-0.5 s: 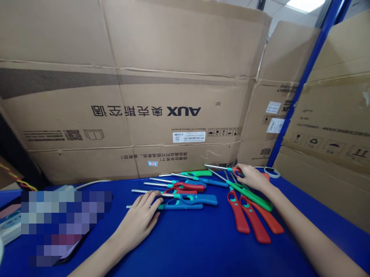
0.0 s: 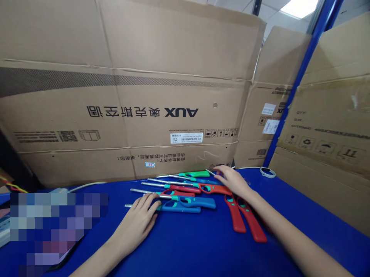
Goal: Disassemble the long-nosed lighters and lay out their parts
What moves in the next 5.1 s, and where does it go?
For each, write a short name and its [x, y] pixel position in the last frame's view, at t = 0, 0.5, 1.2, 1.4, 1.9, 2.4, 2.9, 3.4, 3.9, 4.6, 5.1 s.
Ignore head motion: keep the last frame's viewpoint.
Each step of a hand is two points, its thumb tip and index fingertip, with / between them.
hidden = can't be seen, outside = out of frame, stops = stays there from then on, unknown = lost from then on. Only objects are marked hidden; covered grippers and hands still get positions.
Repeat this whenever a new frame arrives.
blue long-nosed lighter: [197, 202] [197, 202] [197, 202] [191, 202] [188, 197] [187, 224] [194, 237] [189, 250] [187, 244] [180, 240] [180, 240]
red long-nosed lighter: [187, 189] [187, 189] [187, 189] [187, 189] [187, 189] [187, 189] [187, 189] [187, 189] [187, 189] [184, 189] [176, 230]
small screwdriver: hidden hidden hidden hidden [191, 211] [188, 226] [213, 191] [231, 168] [201, 198] [199, 205] [197, 258]
left hand: [154, 211]/[162, 205] [155, 211]/[162, 205] [157, 217]/[168, 211] [158, 219]/[171, 214] [162, 224]/[176, 213] [163, 227]/[177, 220] [165, 228]/[177, 228] [162, 226]/[175, 228] [160, 222]/[173, 222] [156, 217]/[170, 207] [168, 241]/[176, 219]
right hand: [217, 175]/[214, 170] [241, 176]/[241, 172] [202, 197]/[196, 200] [199, 215]/[193, 197] [194, 210]/[194, 205] [187, 238]/[191, 223] [207, 199]/[199, 189] [228, 171]/[223, 166] [202, 198]/[195, 188] [201, 193]/[197, 188] [192, 240]/[190, 238]

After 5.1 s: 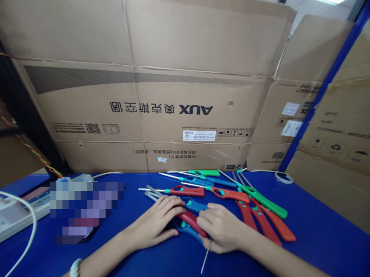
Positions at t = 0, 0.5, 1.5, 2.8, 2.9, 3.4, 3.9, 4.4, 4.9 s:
red long-nosed lighter: [191, 222] [192, 222] [196, 223] [196, 211] stops
green long-nosed lighter: [207, 172] [207, 172] [207, 172] [207, 172] [207, 172] [207, 172] [205, 171] [208, 171] [207, 183]
small screwdriver: [207, 252] [209, 229] [211, 197] hidden hidden hidden hidden hidden [218, 195]
left hand: [180, 233]/[187, 213] [177, 224]/[187, 218] [177, 245]/[193, 221] [173, 232]/[189, 210] [170, 231]/[188, 210] [178, 239]/[188, 214] stops
right hand: [202, 235]/[200, 233] [221, 185]/[218, 182] [215, 196]/[209, 192] [245, 180]/[242, 183] [243, 182]/[242, 184] [237, 176]/[234, 179] [211, 178]/[211, 172] [216, 173]/[216, 167] [220, 181]/[220, 185]

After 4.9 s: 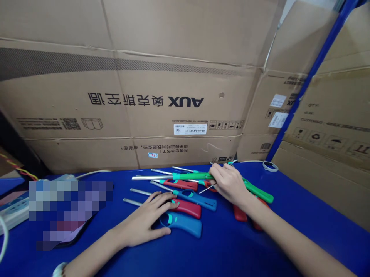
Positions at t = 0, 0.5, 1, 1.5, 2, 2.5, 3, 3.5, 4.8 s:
green long-nosed lighter: [198, 176] [184, 196] [181, 191] [182, 201] [189, 212] [210, 162] [282, 166] [258, 194] [187, 213]
small screwdriver: [209, 187] [205, 206] [217, 225] [215, 207] [224, 229] [277, 186] [305, 163] hidden [218, 234]
left hand: [171, 231]/[180, 207] [172, 230]/[173, 188] [164, 220]/[166, 193] [151, 229]/[164, 213] [151, 225]/[168, 211] [160, 204]/[165, 184] [166, 207]/[172, 191] [166, 207]/[174, 194] [168, 199]/[169, 198]
right hand: [211, 174]/[211, 178] [194, 199]/[196, 193] [208, 194]/[202, 196] [200, 194]/[201, 177] [208, 206]/[198, 194] [218, 163]/[220, 168] [290, 163]/[289, 173] [259, 197]/[262, 196] [213, 231]/[208, 207]

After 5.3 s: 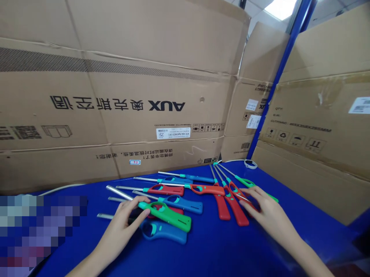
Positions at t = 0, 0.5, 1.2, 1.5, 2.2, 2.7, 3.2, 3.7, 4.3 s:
blue long-nosed lighter: [184, 204] [184, 204] [184, 204] [184, 204] [184, 204] [184, 204] [184, 204] [167, 202] [169, 202]
green long-nosed lighter: [169, 216] [167, 210] [169, 222] [167, 232] stops
orange long-nosed lighter: [243, 200] [243, 200] [243, 200] [248, 201] [256, 196] [186, 214] [172, 217] [172, 225] [173, 223]
small screwdriver: [243, 199] [257, 208] [256, 203] [250, 207] [289, 199] [212, 215] [199, 199] hidden hidden
left hand: [149, 209]/[150, 202] [144, 203]/[141, 203] [162, 231]/[168, 204] [162, 236]/[167, 206] [159, 234]/[167, 207] [160, 251]/[169, 217] [161, 249]/[166, 205] [158, 255]/[166, 208] [157, 251]/[166, 208]
right hand: [242, 198]/[239, 192] [251, 203]/[248, 202] [251, 202]/[251, 200] [251, 209]/[249, 207] [269, 196]/[281, 225] [197, 206]/[203, 218] [186, 199]/[189, 211] [164, 212]/[163, 182] [158, 209]/[166, 178]

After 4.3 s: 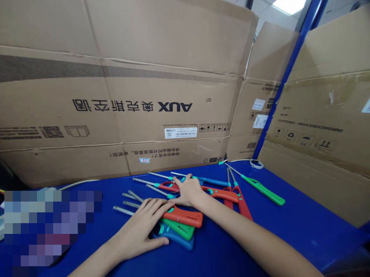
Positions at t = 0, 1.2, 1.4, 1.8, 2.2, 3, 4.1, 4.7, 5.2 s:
blue long-nosed lighter: [176, 198] [218, 208] [218, 208] [218, 208] [218, 208] [218, 208] [218, 208] [218, 208] [210, 208]
orange long-nosed lighter: [222, 195] [222, 195] [222, 195] [222, 195] [230, 194] [247, 210] [264, 190] stops
red long-nosed lighter: [228, 205] [264, 226] [270, 213] [252, 185] [261, 192] [261, 192] hidden hidden hidden
red long-nosed lighter: [243, 206] [271, 216] [274, 205] [256, 181] [265, 189] [265, 189] hidden hidden hidden
green long-nosed lighter: [267, 192] [267, 192] [267, 190] [254, 178] [274, 185] stops
blue long-nosed lighter: [214, 182] [214, 182] [214, 182] [214, 182] [215, 182] [218, 182] [257, 196] [256, 193] [256, 192]
blue long-nosed lighter: [187, 179] [187, 179] [187, 179] [187, 179] [187, 179] [216, 186] [240, 201] [250, 196] [247, 195]
small screwdriver: hidden [265, 243] [269, 214] [252, 182] hidden hidden [225, 199] [236, 177] [225, 180]
right hand: [167, 204]/[174, 175] [263, 239]/[254, 216] [266, 213]/[264, 197] [246, 184]/[248, 173] [207, 183]/[203, 176] [218, 188]/[213, 175] [231, 199]/[227, 195] [243, 178]/[241, 176] [207, 213]/[212, 201]

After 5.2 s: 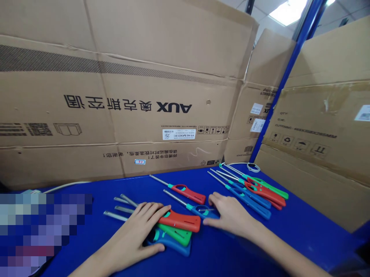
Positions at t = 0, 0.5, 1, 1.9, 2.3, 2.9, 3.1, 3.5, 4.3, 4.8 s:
blue long-nosed lighter: [171, 242] [171, 242] [171, 242] [171, 242] [171, 242] [171, 242] [173, 235] [173, 200] [173, 202] [173, 204]
blue long-nosed lighter: [209, 215] [252, 178] [263, 186] stops
red long-nosed lighter: [190, 194] [190, 194] [190, 194] [258, 178] [264, 180] stops
green long-nosed lighter: [174, 233] [174, 233] [174, 233] [174, 233] [174, 233] [174, 233] [176, 227] [174, 192] [176, 185] [174, 184]
orange long-nosed lighter: [180, 221] [180, 221] [180, 221] [180, 221] [180, 221] [180, 221] [181, 215] [177, 186] [178, 191] [179, 194]
blue long-nosed lighter: [254, 196] [254, 196] [254, 196] [254, 196] [248, 192] [258, 183] [269, 193] stops
small screwdriver: [224, 184] [213, 186] [200, 189] [224, 198] [234, 201] [225, 193] [221, 190] [198, 179] [209, 181] [201, 175]
left hand: [163, 246]/[171, 208] [163, 246]/[171, 207] [164, 246]/[172, 207] [164, 243]/[172, 206] [164, 243]/[172, 206] [164, 244]/[173, 206] [167, 239]/[172, 204] [171, 204]/[170, 181] [173, 209]/[172, 185] [174, 210]/[169, 179]
right hand: [205, 219]/[210, 206] [249, 180]/[254, 181] [198, 194]/[198, 182] [257, 178]/[261, 179] [239, 199]/[239, 197] [250, 180]/[251, 176] [223, 191]/[221, 186] [204, 180]/[200, 179] [183, 190]/[179, 184] [203, 177]/[201, 173]

